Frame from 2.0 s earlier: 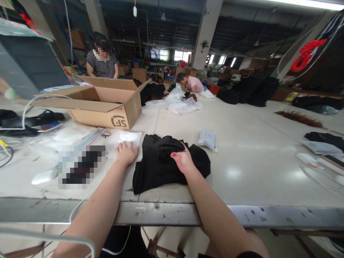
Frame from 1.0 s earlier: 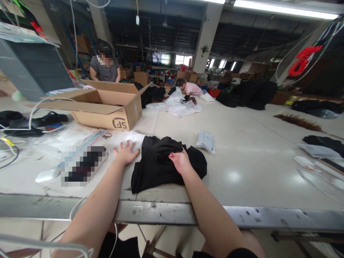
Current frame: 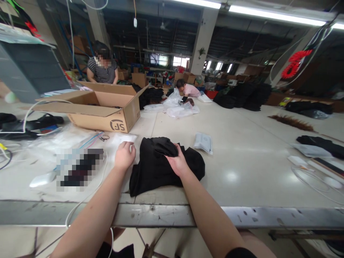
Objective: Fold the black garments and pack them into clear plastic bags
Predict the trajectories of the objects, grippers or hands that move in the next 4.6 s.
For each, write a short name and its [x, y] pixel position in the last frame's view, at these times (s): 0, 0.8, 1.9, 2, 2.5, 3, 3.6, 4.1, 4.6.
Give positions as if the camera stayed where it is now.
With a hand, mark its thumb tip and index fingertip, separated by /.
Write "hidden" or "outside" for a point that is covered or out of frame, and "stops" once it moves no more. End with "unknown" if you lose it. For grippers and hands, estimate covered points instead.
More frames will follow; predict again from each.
black garment with white logo: [165, 148] [156, 149] [150, 150] [151, 150] [155, 150] [161, 148] [168, 152] [166, 153] [165, 158]
left hand: [134, 147]/[134, 147] [150, 151]/[156, 150] [154, 155]/[152, 146] [153, 153]/[153, 146] [154, 151]/[153, 147] [145, 158]/[145, 148] [146, 149]/[144, 144] [143, 153]/[145, 150] [134, 148]/[135, 150]
right hand: [167, 156]/[173, 146] [156, 160]/[159, 151] [152, 164]/[158, 145] [156, 161]/[159, 145] [164, 155]/[167, 148] [184, 145]/[188, 144] [196, 146]/[198, 145] [189, 151]/[190, 150] [207, 145]/[207, 152]

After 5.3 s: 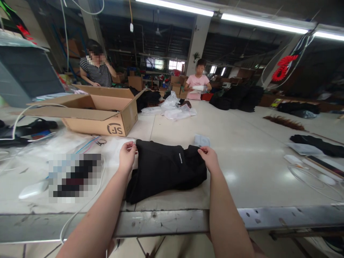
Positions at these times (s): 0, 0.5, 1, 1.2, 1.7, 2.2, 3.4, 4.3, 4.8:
black garment with white logo: [202, 141] [202, 141] [199, 145] [203, 146] [170, 144] [160, 157] [161, 153] [165, 149] [165, 150]
frosted Rockbros zip bag: [202, 141] [202, 141] [199, 145] [203, 146] [166, 143] [157, 156] [162, 152] [165, 149] [164, 149]
left hand: [136, 145]/[134, 143] [155, 180]/[155, 165] [159, 168]/[160, 161] [161, 167]/[162, 160] [159, 168]/[160, 160] [158, 168]/[161, 161] [162, 165]/[162, 162] [163, 164]/[165, 164] [161, 164]/[163, 165]
right hand: [199, 149]/[199, 149] [208, 152]/[209, 152] [211, 151]/[215, 153] [215, 150]/[218, 152] [204, 151]/[203, 147] [191, 151]/[191, 148] [166, 165]/[166, 162] [166, 163]/[162, 161] [166, 163]/[162, 163]

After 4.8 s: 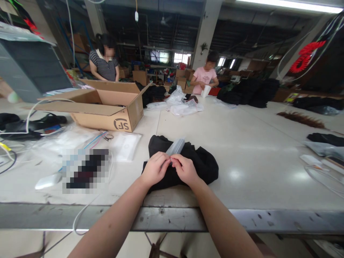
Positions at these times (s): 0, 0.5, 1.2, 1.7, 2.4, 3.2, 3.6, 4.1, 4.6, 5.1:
black garment with white logo: [175, 148] [169, 150] [168, 152] [172, 155] [172, 163] [182, 170] [178, 176] [177, 179] stops
frosted Rockbros zip bag: [175, 147] [170, 149] [168, 152] [169, 152] [166, 151] [143, 147] [134, 146] [132, 145] stops
left hand: [168, 162]/[171, 163] [155, 150]/[156, 152] [155, 150]/[154, 153] [168, 162]/[168, 163] [155, 153]/[156, 149] unknown
right hand: [174, 160]/[169, 160] [184, 152]/[180, 150] [184, 151]/[183, 149] [175, 162]/[172, 151] [180, 162]/[172, 158] [183, 164]/[184, 163] [177, 170]/[179, 167] [177, 173]/[177, 170] stops

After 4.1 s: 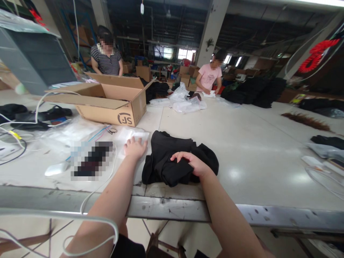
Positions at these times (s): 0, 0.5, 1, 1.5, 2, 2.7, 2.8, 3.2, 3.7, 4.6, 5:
black garment with white logo: [178, 171] [177, 171] [178, 171] [177, 172] [176, 172] [181, 141] [178, 144] [168, 145] [169, 146] [168, 147] [179, 147]
frosted Rockbros zip bag: [135, 138] [135, 137] [134, 137] [132, 137] [128, 137] stops
left hand: [146, 141]/[141, 138] [147, 141]/[138, 136] [149, 143]/[138, 139] [142, 144]/[137, 140] [142, 145]/[134, 145] [158, 142]/[163, 155] [162, 143]/[171, 154] [162, 145]/[167, 146] [167, 149]/[165, 143] [163, 149]/[166, 141] [162, 147]/[160, 139]
right hand: [178, 166]/[179, 163] [178, 166]/[179, 164] [178, 167]/[178, 164] [178, 167]/[179, 164] [178, 167]/[179, 164] [185, 150]/[189, 145] [181, 152]/[184, 148] [178, 154]/[173, 151] [188, 151]/[184, 137] [166, 161]/[175, 141] [196, 146]/[199, 143]

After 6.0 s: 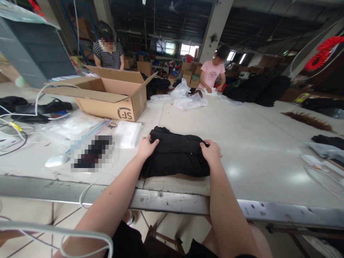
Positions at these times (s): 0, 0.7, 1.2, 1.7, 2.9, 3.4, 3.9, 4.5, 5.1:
black garment with white logo: [179, 145] [180, 144] [182, 150] [178, 151] [179, 151] [179, 152] [182, 150] [175, 150] [177, 152]
left hand: [158, 141]/[154, 138] [158, 137]/[156, 135] [150, 138]/[157, 131] [154, 141]/[153, 143] [155, 134]/[147, 122] [161, 169]/[164, 146] [151, 146]/[154, 139] [169, 157]/[167, 144] [165, 162]/[158, 166]
right hand: [202, 143]/[203, 142] [205, 141]/[204, 140] [213, 143]/[213, 149] unknown

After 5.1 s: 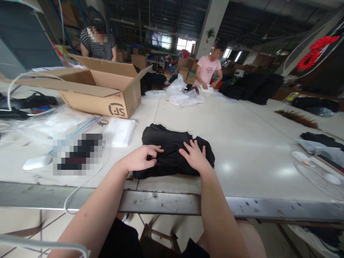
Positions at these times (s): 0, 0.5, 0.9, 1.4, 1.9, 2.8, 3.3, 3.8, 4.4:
black garment with white logo: [172, 150] [172, 150] [171, 149] [176, 147] [194, 158] [214, 153] [214, 149] stops
stack of black garments: [175, 161] [175, 161] [175, 161] [178, 160] [194, 170] [216, 164] [217, 157] [218, 156] [221, 158]
left hand: [159, 162]/[152, 166] [169, 169]/[168, 148] [165, 160]/[163, 144] [172, 156]/[167, 146] [157, 143]/[159, 150] [157, 148]/[153, 142] [160, 146]/[153, 137] stops
right hand: [180, 149]/[184, 143] [180, 146]/[179, 135] [168, 159]/[174, 144] [183, 145]/[183, 142] [176, 144]/[187, 141] [199, 151]/[197, 143] [200, 147]/[198, 140] [200, 146]/[202, 138] [201, 143]/[202, 141]

